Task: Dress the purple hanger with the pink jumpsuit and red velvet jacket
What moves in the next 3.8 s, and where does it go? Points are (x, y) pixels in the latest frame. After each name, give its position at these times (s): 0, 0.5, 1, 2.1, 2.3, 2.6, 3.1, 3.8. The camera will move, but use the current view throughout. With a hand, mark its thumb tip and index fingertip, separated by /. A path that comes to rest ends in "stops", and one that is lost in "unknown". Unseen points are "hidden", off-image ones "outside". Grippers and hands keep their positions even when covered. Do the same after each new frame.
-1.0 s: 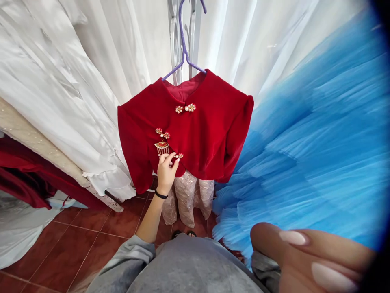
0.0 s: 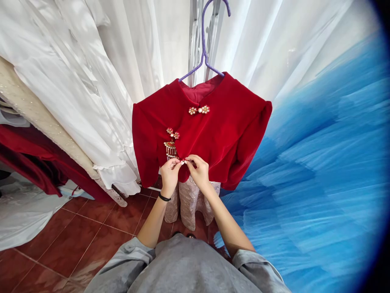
left hand: (182, 162)/(180, 162) (172, 150)/(173, 145) (172, 137)/(175, 134) (194, 113)/(201, 105) (198, 108)/(199, 109) (200, 111)/(199, 112) (200, 109)/(198, 112) (202, 100)/(192, 114)
right hand: (187, 160)/(184, 161) (198, 154)/(194, 150) (180, 137)/(178, 138) (213, 110)/(203, 98) (207, 107)/(199, 102) (207, 110)/(203, 107) (204, 110)/(200, 110) (202, 111)/(196, 110)

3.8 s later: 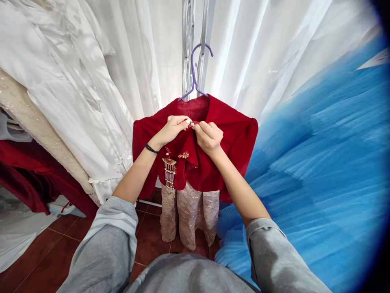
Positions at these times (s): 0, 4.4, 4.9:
red velvet jacket: (195, 151) (189, 241) (189, 241)
pink floral jumpsuit: (190, 213) hidden (180, 231)

